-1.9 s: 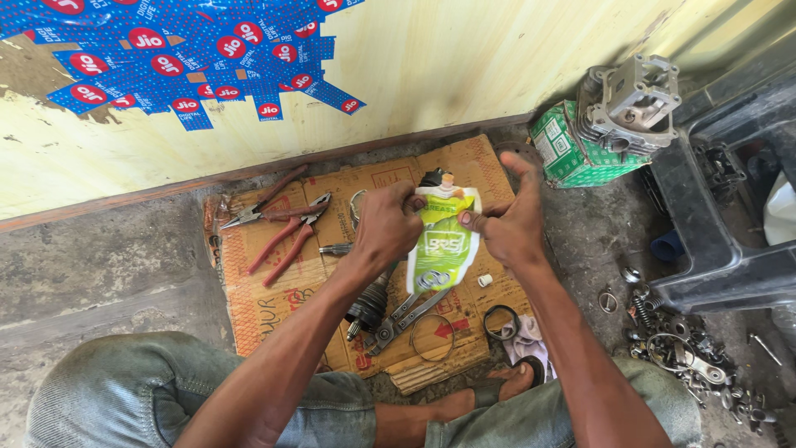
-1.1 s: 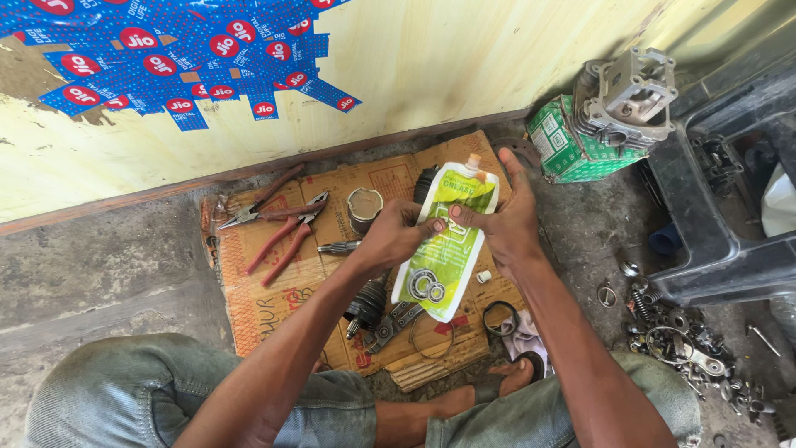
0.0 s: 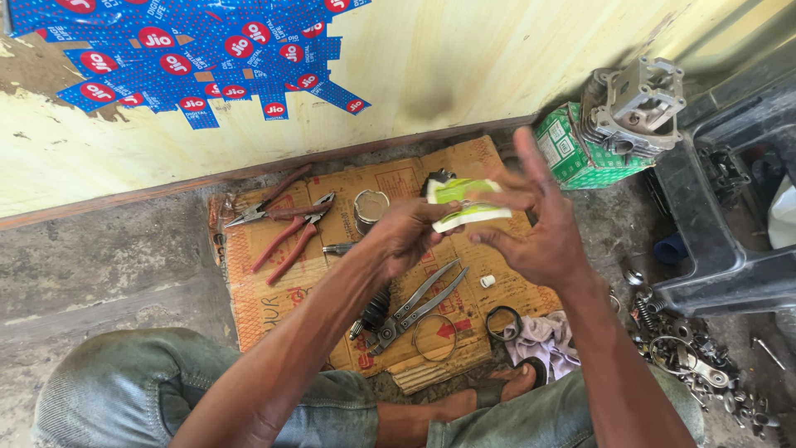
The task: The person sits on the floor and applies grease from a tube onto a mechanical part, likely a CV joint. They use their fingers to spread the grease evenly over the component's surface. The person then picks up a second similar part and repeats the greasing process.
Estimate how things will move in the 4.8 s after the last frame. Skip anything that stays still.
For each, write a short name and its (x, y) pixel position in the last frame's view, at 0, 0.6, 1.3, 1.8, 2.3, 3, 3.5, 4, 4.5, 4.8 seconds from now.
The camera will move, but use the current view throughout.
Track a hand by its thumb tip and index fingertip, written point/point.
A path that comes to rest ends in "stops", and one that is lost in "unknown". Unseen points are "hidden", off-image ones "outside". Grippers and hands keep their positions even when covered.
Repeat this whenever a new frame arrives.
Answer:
green and white grease pouch: (465, 203) (453, 251) (443, 275) (443, 272) (439, 271) (436, 256) (431, 267) (438, 264) (438, 246) (445, 257)
left hand: (452, 200)/(461, 208) (451, 206)/(447, 209) (454, 223)/(443, 225) (458, 226)/(444, 235) (436, 233)/(441, 231) (428, 228)/(435, 220) (432, 229)/(438, 217) (434, 229)/(430, 227) (445, 226)/(440, 222) (428, 239)/(442, 232)
right hand: (473, 237)/(526, 141) (461, 210)/(497, 146) (457, 227)/(498, 140) (464, 226)/(500, 140) (451, 229)/(479, 152) (452, 227)/(486, 138) (449, 229)/(470, 150) (451, 227)/(480, 145) (455, 216)/(477, 152) (455, 233)/(488, 150)

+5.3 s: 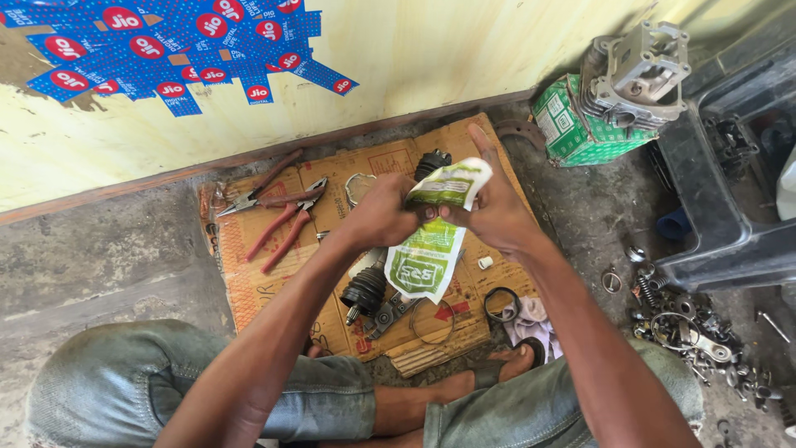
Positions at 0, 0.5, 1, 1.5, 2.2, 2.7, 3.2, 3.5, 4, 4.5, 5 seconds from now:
green and white grease pouch: (434, 233) (430, 236) (435, 233) (442, 238) (443, 242) (441, 236) (441, 233) (454, 233) (444, 218) (442, 218) (444, 209)
left hand: (432, 214)/(419, 209) (429, 220)/(423, 208) (434, 210)/(425, 195) (425, 221)/(429, 214) (419, 229)/(428, 219) (425, 230)/(435, 219) (427, 220)/(433, 208) (423, 233)/(435, 216) (416, 220)/(421, 215) (429, 219)/(422, 215) (432, 219)/(418, 212)
right hand: (438, 214)/(473, 126) (440, 215)/(449, 141) (443, 209)/(443, 140) (444, 218)/(443, 157) (451, 211)/(430, 148) (438, 224)/(445, 145) (436, 225)/(446, 144) (432, 227)/(433, 155) (435, 217)/(427, 144) (432, 224)/(432, 156) (435, 223)/(447, 156)

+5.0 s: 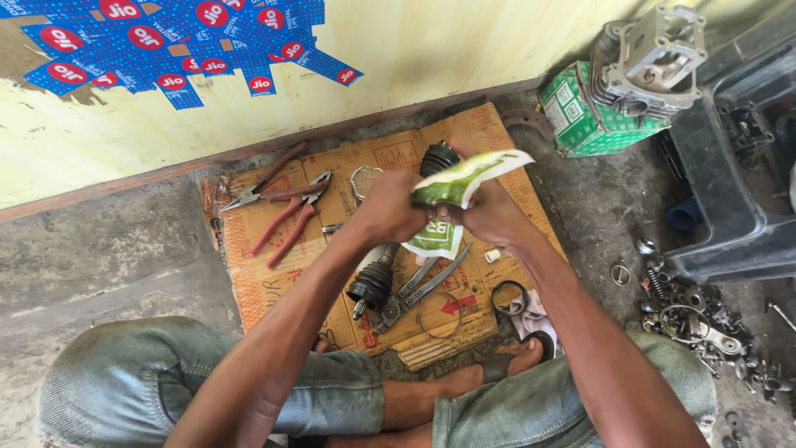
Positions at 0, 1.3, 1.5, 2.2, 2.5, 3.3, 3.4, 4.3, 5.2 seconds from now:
green and white grease pouch: (450, 202) (440, 213) (432, 205) (416, 177) (398, 174) (389, 167) (388, 167) (364, 161) (447, 177)
left hand: (438, 212)/(424, 205) (456, 193)/(469, 177) (450, 190)/(452, 167) (443, 223)/(442, 195) (420, 206)/(422, 194) (414, 201)/(400, 190) (409, 190)/(399, 187) (378, 179)/(377, 175) (444, 199)/(445, 159)
right hand: (441, 216)/(453, 148) (448, 197)/(502, 128) (473, 171)/(514, 126) (454, 197)/(467, 164) (441, 228)/(436, 184) (432, 249)/(417, 189) (433, 251)/(415, 190) (428, 251)/(408, 184) (543, 167)/(539, 122)

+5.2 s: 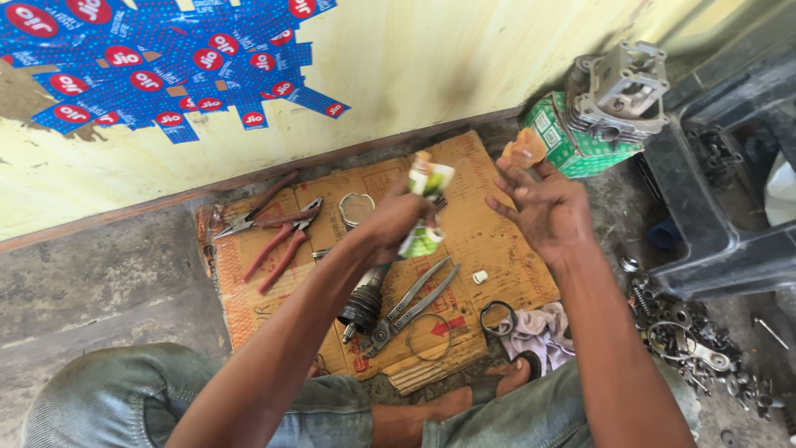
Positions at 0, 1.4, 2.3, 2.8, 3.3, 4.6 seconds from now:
green and white grease pouch: (424, 209) (456, 233) stops
metal CV joint cup with stub shaft: (323, 254) (372, 245) (423, 211) (407, 208) (405, 209) (414, 227)
left hand: (432, 222)/(433, 185) (391, 254)/(392, 222) (429, 236)/(420, 205) (422, 234)/(411, 209) (422, 232)/(415, 206) (425, 253)/(424, 229)
right hand: (523, 191)/(518, 149) (500, 173)/(505, 137) (471, 235)/(487, 158) (456, 244)/(415, 184) (449, 255)/(410, 209) (468, 232)/(428, 217)

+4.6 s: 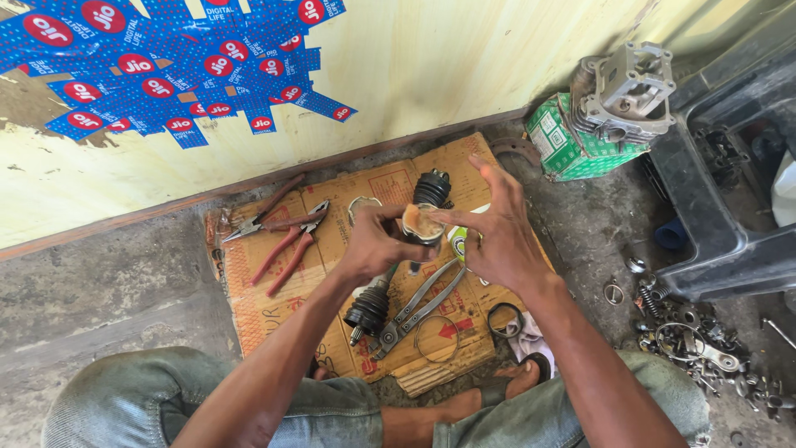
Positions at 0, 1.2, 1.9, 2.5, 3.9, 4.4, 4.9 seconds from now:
left hand: (430, 253)/(429, 230) (432, 264)/(430, 228) (430, 267)/(430, 231) (433, 261)/(424, 222) (440, 248)/(400, 236) stops
right hand: (473, 232)/(433, 217) (477, 249)/(429, 227) (480, 245)/(434, 228) (473, 252)/(439, 211) (458, 261)/(412, 226) (470, 247)/(424, 211) (460, 260)/(426, 223)

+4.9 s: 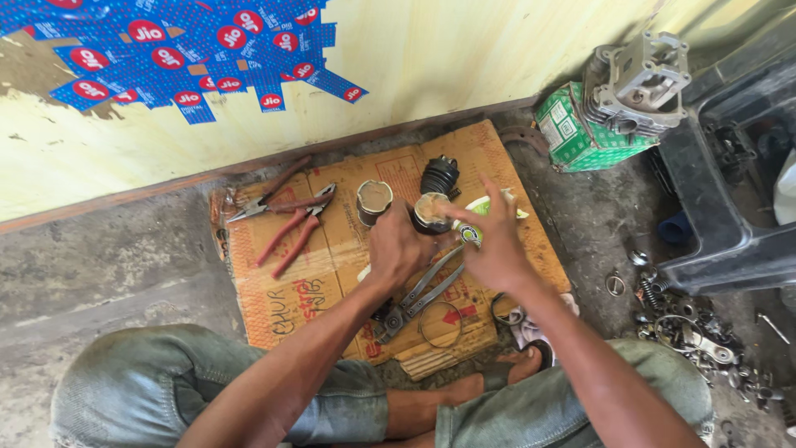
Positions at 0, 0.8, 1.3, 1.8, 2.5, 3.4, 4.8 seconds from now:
left hand: (454, 235)/(410, 220) (452, 237)/(412, 222) (454, 241)/(414, 221) (452, 243)/(420, 217) (443, 254)/(431, 215) (438, 257)/(431, 216) (436, 247)/(425, 210)
right hand: (472, 248)/(439, 210) (480, 235)/(439, 209) (474, 242)/(456, 211) (484, 237)/(445, 220) (494, 225)/(442, 209) (505, 216)/(452, 209) (490, 251)/(448, 214)

